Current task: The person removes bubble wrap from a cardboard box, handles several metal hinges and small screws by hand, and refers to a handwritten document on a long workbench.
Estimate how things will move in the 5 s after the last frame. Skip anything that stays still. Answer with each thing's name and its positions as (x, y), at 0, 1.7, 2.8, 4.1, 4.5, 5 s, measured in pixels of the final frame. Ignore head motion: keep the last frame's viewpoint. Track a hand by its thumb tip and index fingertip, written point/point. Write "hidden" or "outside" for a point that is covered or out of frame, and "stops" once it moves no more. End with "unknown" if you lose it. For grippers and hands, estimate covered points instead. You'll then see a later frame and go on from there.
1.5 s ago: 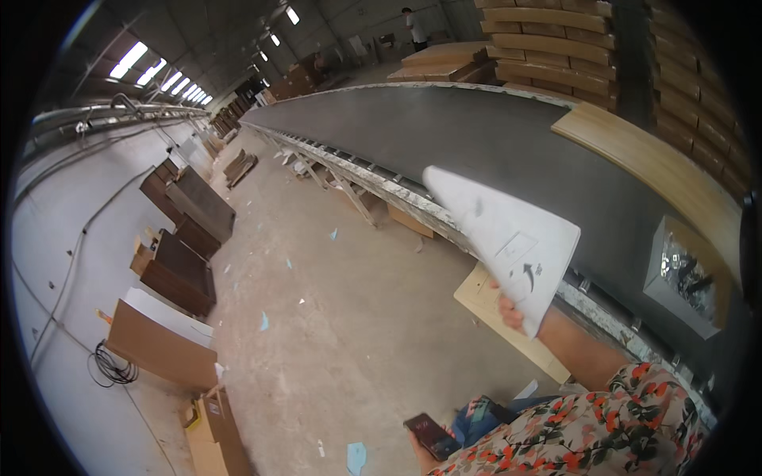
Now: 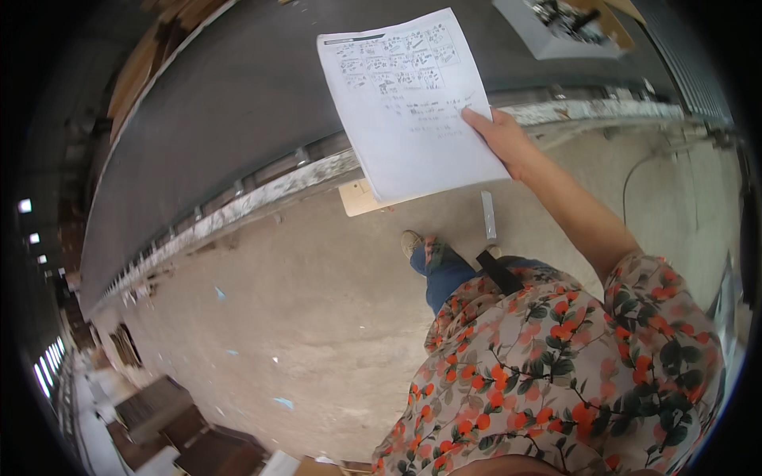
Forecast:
handwritten paper document: (407, 105) (374, 15) stops

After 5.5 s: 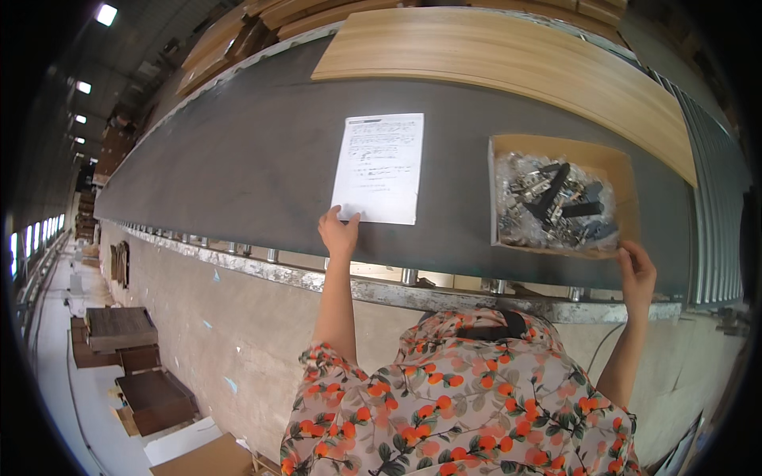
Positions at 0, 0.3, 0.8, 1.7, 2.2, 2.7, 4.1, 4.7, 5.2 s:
handwritten paper document: (380, 168) (387, 172) (406, 198) (419, 202) (421, 198) (420, 195) (455, 189) stops
black metal bracket: (582, 209) (582, 209) (582, 209) (582, 209) (582, 209) (582, 209) (588, 206) (605, 215) (602, 212)
left hand: (360, 215)/(339, 208) (363, 208)/(331, 197) (384, 242)/(368, 234) (408, 250)/(406, 228) (413, 251)/(407, 201) (420, 235)/(411, 186) (475, 275)/(470, 255) (537, 230)/(543, 212) (530, 199)/(524, 180)
right hand: (623, 253)/(623, 244) (602, 242)/(603, 233) (579, 245)/(579, 236) (464, 268)/(462, 260) (463, 268)/(465, 230) (461, 268)/(464, 230) (589, 214)/(595, 199) (610, 216)/(611, 210) (611, 209)/(620, 202)

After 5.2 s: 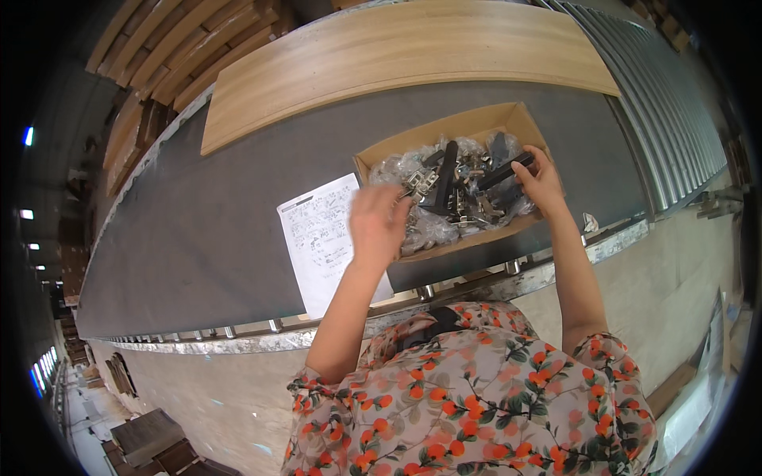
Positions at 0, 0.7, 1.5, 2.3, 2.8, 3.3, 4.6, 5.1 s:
long strip of clear plastic wrap: (393, 170) (382, 174) (419, 144) (488, 69) (523, 69) (397, 88) (525, 59) (470, 46)
left hand: (412, 206)/(399, 190) (356, 169)/(351, 172) (349, 178)/(340, 161) (460, 173)/(443, 108) (531, 102)/(520, 100) outside (539, 98)/(518, 103) unknown
right hand: (514, 164)/(524, 148) (512, 166)/(518, 143) (481, 116)/(468, 117) outside unknown

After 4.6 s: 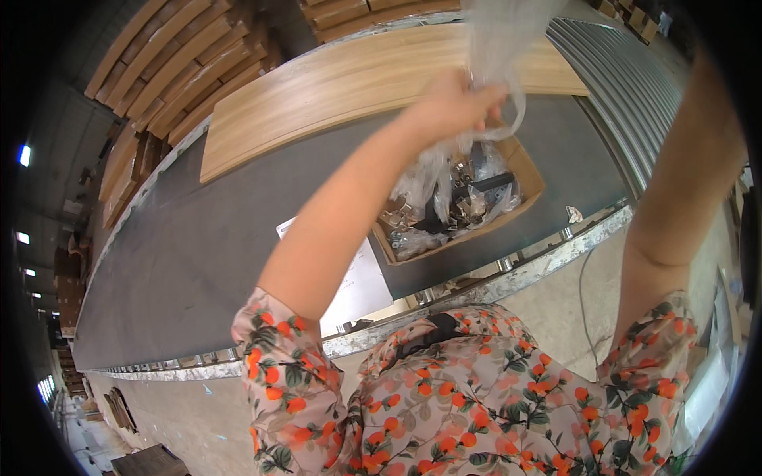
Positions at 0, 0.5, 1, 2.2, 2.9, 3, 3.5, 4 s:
long strip of clear plastic wrap: (494, 65) (450, 57) (371, 53) (234, 169) (229, 262) (226, 274) stops
small bubble wrap pouch: hidden hidden hidden (490, 205) (480, 177) (490, 172) (466, 189) (379, 271)

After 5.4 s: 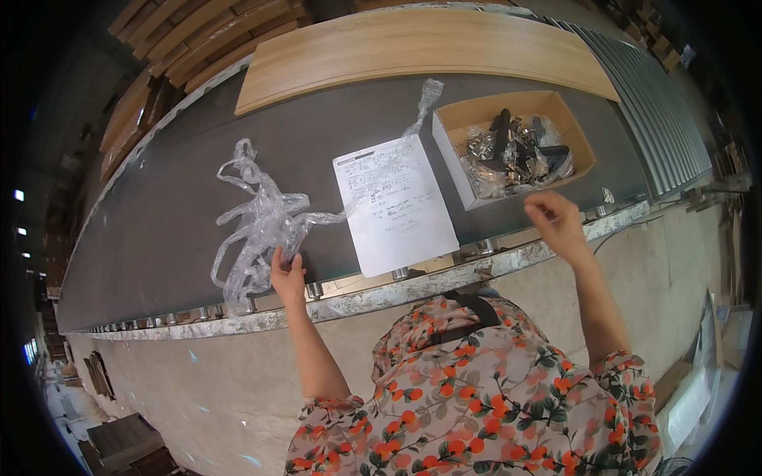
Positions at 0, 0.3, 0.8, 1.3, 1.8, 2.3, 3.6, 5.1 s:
small bubble wrap pouch: (281, 232) (274, 207) stops
black metal bracket: (501, 134) (501, 134) (501, 134) (492, 136) (570, 127) (538, 141) (500, 136) (355, 108)
black metal bracket: (552, 151) (552, 151) (552, 151) (552, 151) (552, 151) (552, 151) (529, 112) (346, 137)
left hand: (298, 254)/(279, 245) (285, 228)/(258, 221) (373, 202)/(369, 184) (415, 173)/(410, 166) (407, 198)/(403, 194) (381, 225)/(379, 224) (497, 111)/(501, 117) (357, 122)/(336, 111)
right hand: (530, 209)/(529, 203) (555, 173)/(553, 167) (526, 145)/(523, 138) (487, 144)/(498, 117) (565, 121)/(559, 120) (556, 160)/(545, 144) (521, 104)/(508, 112) (534, 130)/(531, 128)

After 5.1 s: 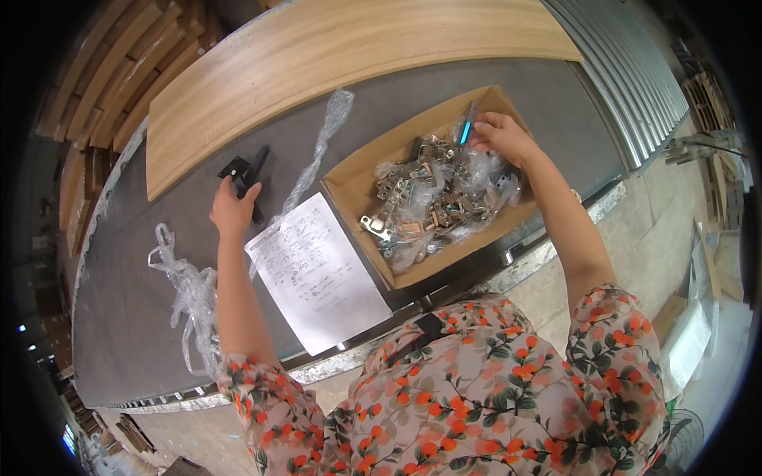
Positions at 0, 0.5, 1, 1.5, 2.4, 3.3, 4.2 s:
black metal bracket: (250, 174) (246, 190) stops
black metal bracket: (254, 208) (276, 193) stops
large clear plastic bag: (482, 170) (481, 180) (519, 151) (441, 178) (248, 154) (196, 283) (199, 309)
small clear plastic bag: (423, 193) (423, 193) (423, 193) (423, 193) (423, 193) (423, 193) (435, 168)
left hand: (258, 187)/(235, 179) (365, 231)/(358, 221) (421, 190)/(398, 156) (353, 143)/(354, 142) (148, 194)/(155, 177) (192, 325)/(216, 308) (411, 198)/(385, 170)
right hand: (476, 132)/(473, 126) (489, 152)/(477, 141) (491, 94)/(482, 90) (480, 155)/(475, 148) (459, 142)/(452, 137) (429, 166)/(426, 145) (450, 142)/(452, 146)

